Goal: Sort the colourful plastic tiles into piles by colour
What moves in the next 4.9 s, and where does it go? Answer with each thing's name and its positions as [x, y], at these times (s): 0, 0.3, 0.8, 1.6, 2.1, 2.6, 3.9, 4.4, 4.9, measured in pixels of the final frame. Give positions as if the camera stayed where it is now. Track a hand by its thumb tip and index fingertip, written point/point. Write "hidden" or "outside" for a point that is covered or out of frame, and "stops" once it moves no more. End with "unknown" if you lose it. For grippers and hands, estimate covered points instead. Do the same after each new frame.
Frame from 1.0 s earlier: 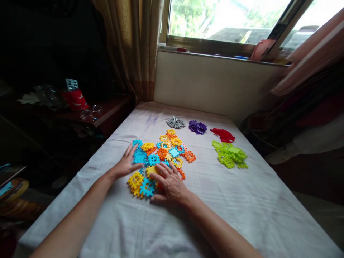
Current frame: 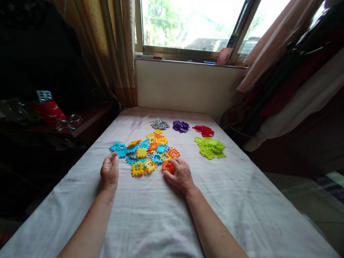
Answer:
orange window tile: [168, 166] [181, 158] [186, 159] [186, 159] hidden hidden hidden hidden hidden
orange square frame tile: [168, 171] [168, 171] [168, 170] [187, 152] hidden hidden hidden hidden hidden
yellow square frame tile: [166, 157] [166, 157] [166, 157] [166, 157] [173, 160] [169, 165] stops
left hand: [118, 156]/[117, 153] [120, 156]/[118, 153] [120, 147]/[117, 144] stops
right hand: [165, 170]/[167, 162] [178, 160]/[179, 155] [169, 167]/[173, 163] [185, 151]/[186, 150] [173, 156]/[173, 152] [174, 150]/[175, 146] [171, 156]/[168, 153] stops

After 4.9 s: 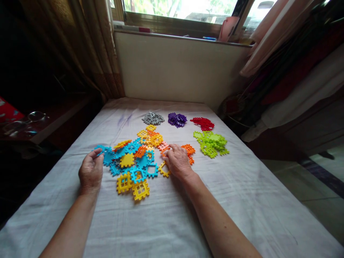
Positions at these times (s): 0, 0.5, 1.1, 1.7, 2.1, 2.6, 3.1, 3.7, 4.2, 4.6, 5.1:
dark smartphone: hidden hidden hidden hidden hidden hidden outside outside outside outside [2, 194]
orange plastic tile: [165, 154] [187, 160] [189, 159] [189, 159] hidden hidden hidden hidden hidden hidden hidden
orange plastic tile: [163, 146] [163, 146] [163, 150] [185, 149] [185, 149] hidden hidden hidden hidden hidden hidden
orange plastic tile: [140, 152] [140, 152] [140, 152] [140, 152] [141, 152] [160, 147] [182, 153] hidden hidden hidden hidden
left hand: [103, 154]/[100, 150] [103, 155]/[100, 150] [103, 154]/[100, 150] [103, 154]/[100, 150] [102, 155]/[100, 150] [102, 155]/[100, 151] [98, 157]/[97, 153] outside unknown
right hand: [165, 157]/[166, 155] [194, 155]/[194, 160] [164, 151]/[168, 149] [184, 147]/[187, 147] [139, 158]/[142, 148] [161, 151]/[162, 147] [181, 163]/[181, 158] [177, 177]/[174, 172] [176, 178]/[173, 173] [175, 178]/[172, 173] [168, 181]/[164, 177]

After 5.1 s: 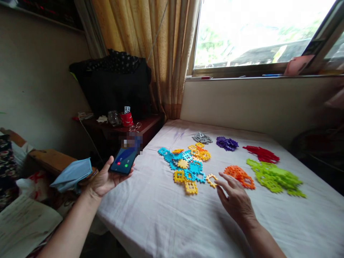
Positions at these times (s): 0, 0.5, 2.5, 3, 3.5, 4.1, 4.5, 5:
dark smartphone: [126, 156] [159, 155] hidden hidden [83, 168] [87, 168] hidden hidden
left hand: [116, 158]/[129, 161] [150, 156]/[164, 158] unknown
right hand: [218, 185]/[214, 182] [171, 181]/[169, 169] [212, 178]/[210, 170] [222, 174]/[220, 169] [221, 176]/[219, 171] [213, 181]/[209, 177] [212, 181]/[209, 174] [212, 175]/[207, 171]

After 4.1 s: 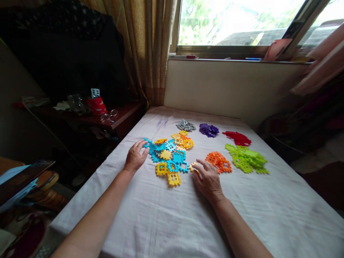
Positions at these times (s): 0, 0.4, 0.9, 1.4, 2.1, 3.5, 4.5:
orange plastic tile: hidden hidden [181, 146] [178, 147] [178, 147] [215, 157] hidden
right hand: [195, 170]/[191, 166] [194, 170]/[191, 163] [194, 164]/[190, 160] [177, 151]/[177, 152] [177, 150]/[178, 148] [214, 146]/[216, 144] [192, 139]/[190, 137]

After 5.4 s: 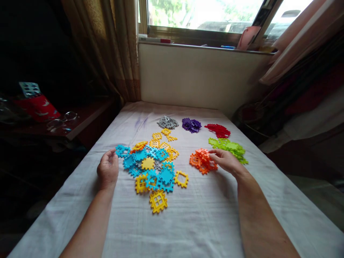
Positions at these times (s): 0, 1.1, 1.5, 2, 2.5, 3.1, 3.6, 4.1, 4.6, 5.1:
orange plastic tile: [137, 150] [138, 150] [157, 142] [202, 155] hidden hidden hidden hidden hidden hidden
orange square frame tile: hidden [131, 156] [131, 156] [130, 157] [126, 166] [127, 161] [187, 152] hidden hidden hidden
pile of orange tiles: [203, 161] [203, 161] [203, 161] [203, 161] [203, 161] [203, 161] [203, 161] [199, 158] [196, 140] [196, 145]
left hand: [115, 154]/[114, 150] [131, 159]/[132, 156] [133, 162]/[133, 158] [133, 163]/[133, 162] [127, 171]/[130, 168] [130, 168]/[132, 165] [135, 169]/[139, 160] [127, 163]/[131, 157] [117, 158]/[118, 153] [129, 152]/[129, 147]
right hand: [209, 155]/[206, 154] [140, 148]/[144, 146] [160, 143]/[161, 142] [207, 157]/[206, 156] [179, 161]/[176, 158] [137, 163]/[137, 155] [192, 152]/[189, 146] [190, 164]/[197, 150] [186, 142]/[195, 134] [155, 139]/[157, 142]

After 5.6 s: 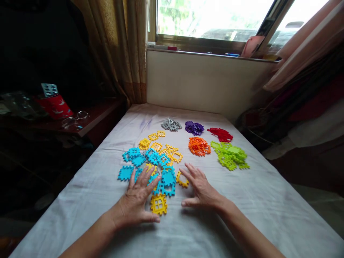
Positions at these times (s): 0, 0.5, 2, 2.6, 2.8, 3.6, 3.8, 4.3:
heap of mixed-colour tiles: [153, 168] [151, 157] stops
yellow square frame tile: [183, 179] [175, 168] stops
grey plastic tile: hidden hidden [173, 152] [177, 141] [175, 132] hidden hidden hidden
grey plastic tile: hidden hidden [144, 151] [144, 151] [144, 151] [145, 152] [146, 152] [159, 141]
left hand: [156, 219]/[160, 177] [141, 166]/[139, 154] [126, 155]/[126, 153] [127, 156]/[128, 154] [127, 156]/[128, 154] [133, 165]/[134, 162] [133, 164]/[133, 165] [133, 164]/[131, 166]
right hand: [180, 205]/[178, 171] [174, 159]/[173, 152] [172, 151]/[170, 153] [181, 142]/[177, 142] [175, 133]/[174, 131] [147, 158]/[143, 152] [146, 157]/[146, 154] [161, 136]/[162, 140]

